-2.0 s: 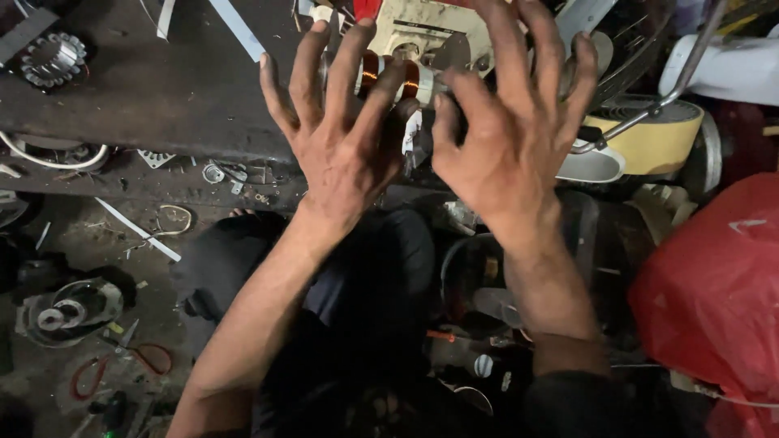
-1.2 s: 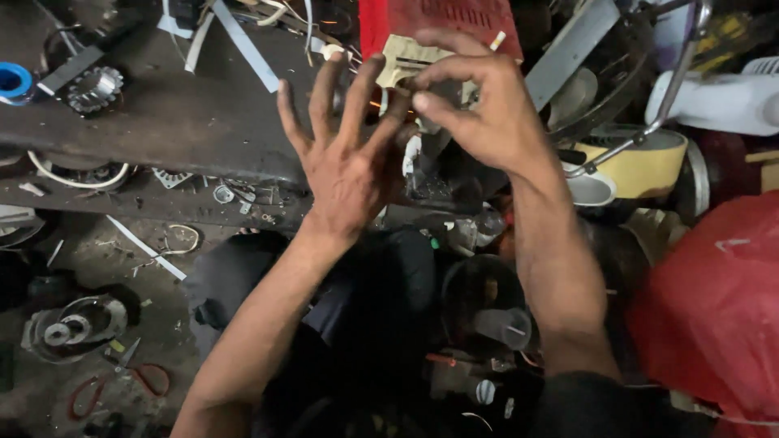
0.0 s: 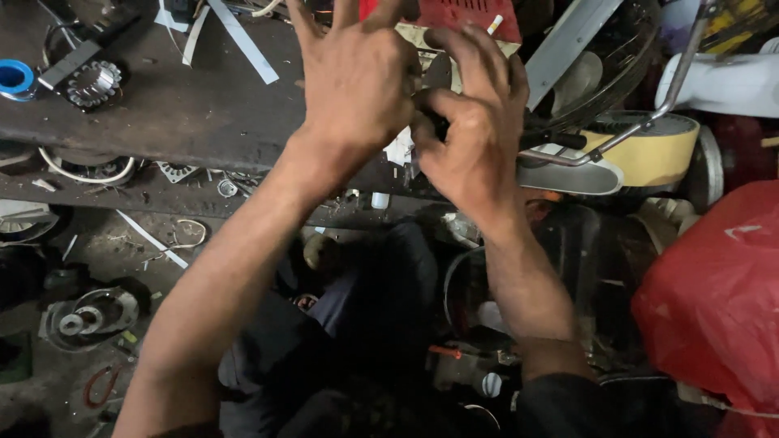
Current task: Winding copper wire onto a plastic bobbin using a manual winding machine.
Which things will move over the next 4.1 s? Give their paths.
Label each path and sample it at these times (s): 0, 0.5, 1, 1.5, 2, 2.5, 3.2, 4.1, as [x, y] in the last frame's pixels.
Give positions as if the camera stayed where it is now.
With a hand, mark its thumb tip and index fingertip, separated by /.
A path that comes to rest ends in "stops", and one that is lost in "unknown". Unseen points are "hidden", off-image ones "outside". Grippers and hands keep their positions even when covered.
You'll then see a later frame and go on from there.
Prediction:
thin copper wire strand: hidden hidden hidden hidden hidden hidden [417, 165] [422, 117]
left hand: [405, 83]/[410, 70] [408, 89]/[420, 65] [416, 97]/[412, 89] [419, 72]/[412, 68] [411, 99]/[415, 80] [405, 81]/[387, 41] [401, 186]/[405, 180] [414, 122]/[419, 87]
right hand: [415, 114]/[417, 103] [421, 85]/[421, 80] [426, 93]/[422, 83] [425, 107]/[430, 110] [424, 85]/[425, 82] [391, 122]/[390, 66] [433, 97]/[436, 100] [427, 114]/[428, 111]

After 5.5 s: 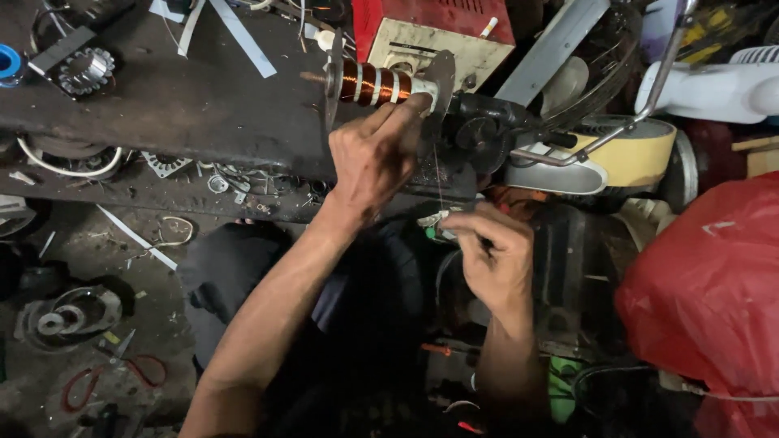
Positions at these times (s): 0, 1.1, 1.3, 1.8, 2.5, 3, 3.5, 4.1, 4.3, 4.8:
plastic bobbin with copper coils and end discs: [385, 86] [366, 76] [374, 89] [372, 86] [374, 87] [378, 85] [384, 93] [361, 94] [362, 94] [377, 92]
left hand: [411, 113]/[429, 101] [360, 104]/[360, 41] [357, 73]/[362, 69] [344, 93]/[348, 82] [331, 84]/[341, 75] [350, 84]/[347, 66] [372, 62]/[375, 38] [326, 71]/[352, 19] [328, 74]/[347, 21] [391, 92]/[388, 73]
right hand: [457, 217]/[438, 225] [379, 88]/[381, 87] [397, 82]/[398, 77] [390, 90]/[390, 80] [398, 90]/[395, 78] [398, 85]/[396, 75] [400, 71]/[401, 86] [372, 115]/[365, 94] [363, 100]/[358, 84] [395, 86]/[391, 77]

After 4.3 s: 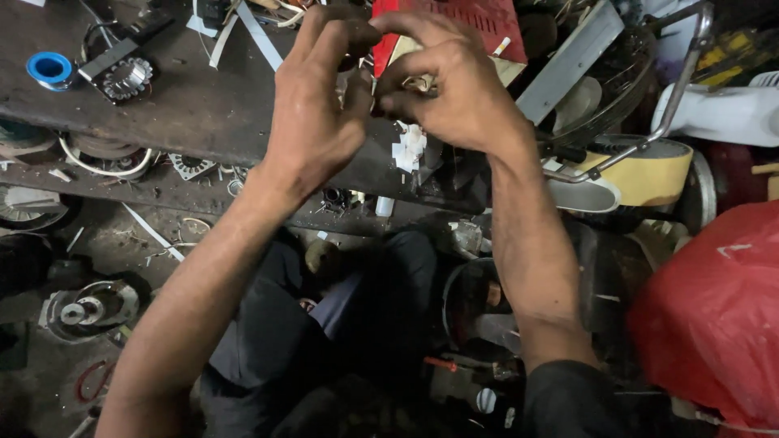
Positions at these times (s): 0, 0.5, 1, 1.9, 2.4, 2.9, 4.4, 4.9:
plastic bobbin with copper coils and end discs: [385, 103] [399, 102] [399, 104] [408, 104] [407, 104] [397, 107] [379, 98] [376, 95]
left hand: [355, 83]/[375, 36] [411, 102]/[409, 85] [388, 86]/[382, 74] [398, 102]/[400, 97] [411, 112]/[413, 87] [386, 75]/[401, 42] [363, 163]/[370, 49] [361, 161]/[370, 53]
right hand: [385, 110]/[381, 95] [415, 97]/[412, 89] [420, 99]/[422, 105] [415, 89]/[425, 91] [410, 96]/[405, 76] [393, 120]/[397, 88] [392, 88]/[395, 95] [389, 97]/[390, 88]

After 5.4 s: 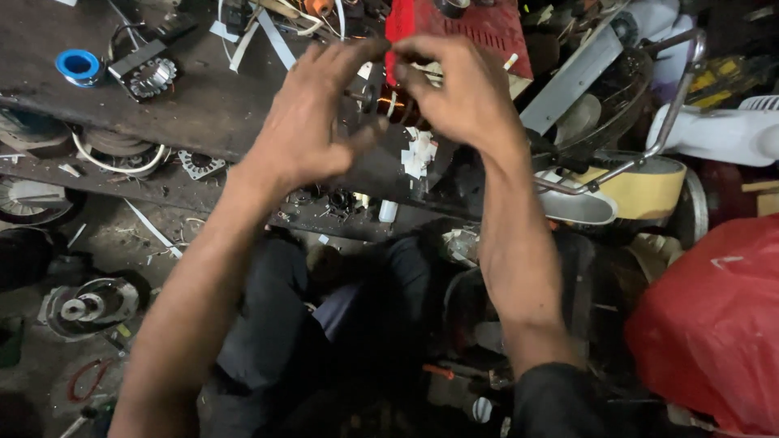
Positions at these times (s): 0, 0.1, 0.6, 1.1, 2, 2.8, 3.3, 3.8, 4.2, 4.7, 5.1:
plastic bobbin with copper coils and end discs: [394, 105] [398, 109] [410, 107] [409, 104] [411, 110] [402, 110] stops
left hand: [371, 129]/[381, 46] [375, 99]/[386, 47] [384, 106]/[384, 68] [385, 89]/[380, 67] [402, 107]/[398, 105] [387, 90]/[383, 89] [392, 81]/[390, 68] [400, 101]/[405, 78] [388, 101]/[384, 86] [403, 118]/[410, 98] [402, 95]/[391, 79]
right hand: [398, 77]/[395, 50] [397, 89]/[396, 74] [428, 93]/[427, 81] [424, 104]/[429, 106] [425, 102]/[431, 100] [415, 105]/[420, 107] [402, 111]/[412, 108] [405, 93]/[412, 88] [416, 104]/[426, 117] [415, 102]/[425, 95] [408, 105]/[417, 103]

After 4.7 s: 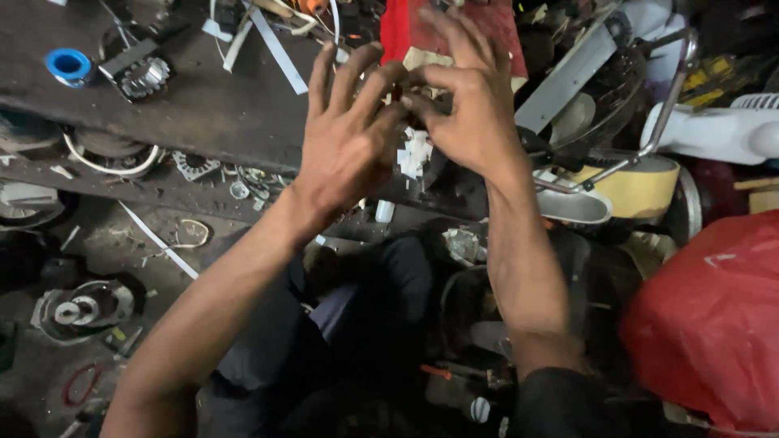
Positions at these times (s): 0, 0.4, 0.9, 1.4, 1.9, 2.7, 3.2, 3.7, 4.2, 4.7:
plastic bobbin with copper coils and end discs: [403, 107] [398, 110] [384, 109] [392, 104] [387, 107] [389, 103] [390, 104] [391, 111] [408, 116] [400, 110]
left hand: [397, 120]/[404, 101] [395, 97]/[385, 82] [370, 155]/[358, 42] [381, 140]/[343, 53] [380, 138]/[345, 64] [380, 139]/[342, 72] [381, 134]/[342, 70] [355, 126]/[386, 80] [385, 97]/[389, 69] [386, 91]/[378, 73]
right hand: [409, 105]/[418, 98] [402, 107]/[411, 105] [394, 106]/[407, 108] [388, 116]/[394, 92] [380, 108]/[380, 104] [374, 109]/[380, 93] [385, 112]/[373, 84] [364, 109]/[381, 97] [395, 120]/[403, 124] [400, 117]/[404, 117]

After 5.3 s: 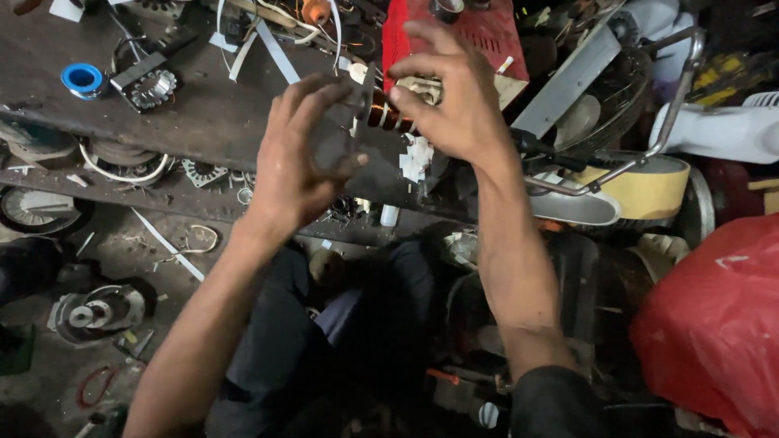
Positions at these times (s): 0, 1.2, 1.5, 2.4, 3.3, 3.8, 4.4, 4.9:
plastic bobbin with copper coils and end discs: [392, 113] [411, 118] [403, 121] [406, 118] [387, 118] [391, 119] stops
left hand: [358, 166]/[349, 88] [392, 96]/[386, 72] [369, 125]/[383, 110] [395, 94]/[386, 78] [321, 131]/[318, 116] [354, 125]/[340, 86] [366, 116]/[364, 111] [356, 106]/[363, 77]
right hand: [397, 99]/[392, 78] [386, 127]/[394, 131] [407, 110]/[411, 85] [399, 119]/[398, 122] [389, 114]/[385, 102] [392, 105]/[402, 104] [393, 97]/[402, 102] [402, 94]/[402, 89]

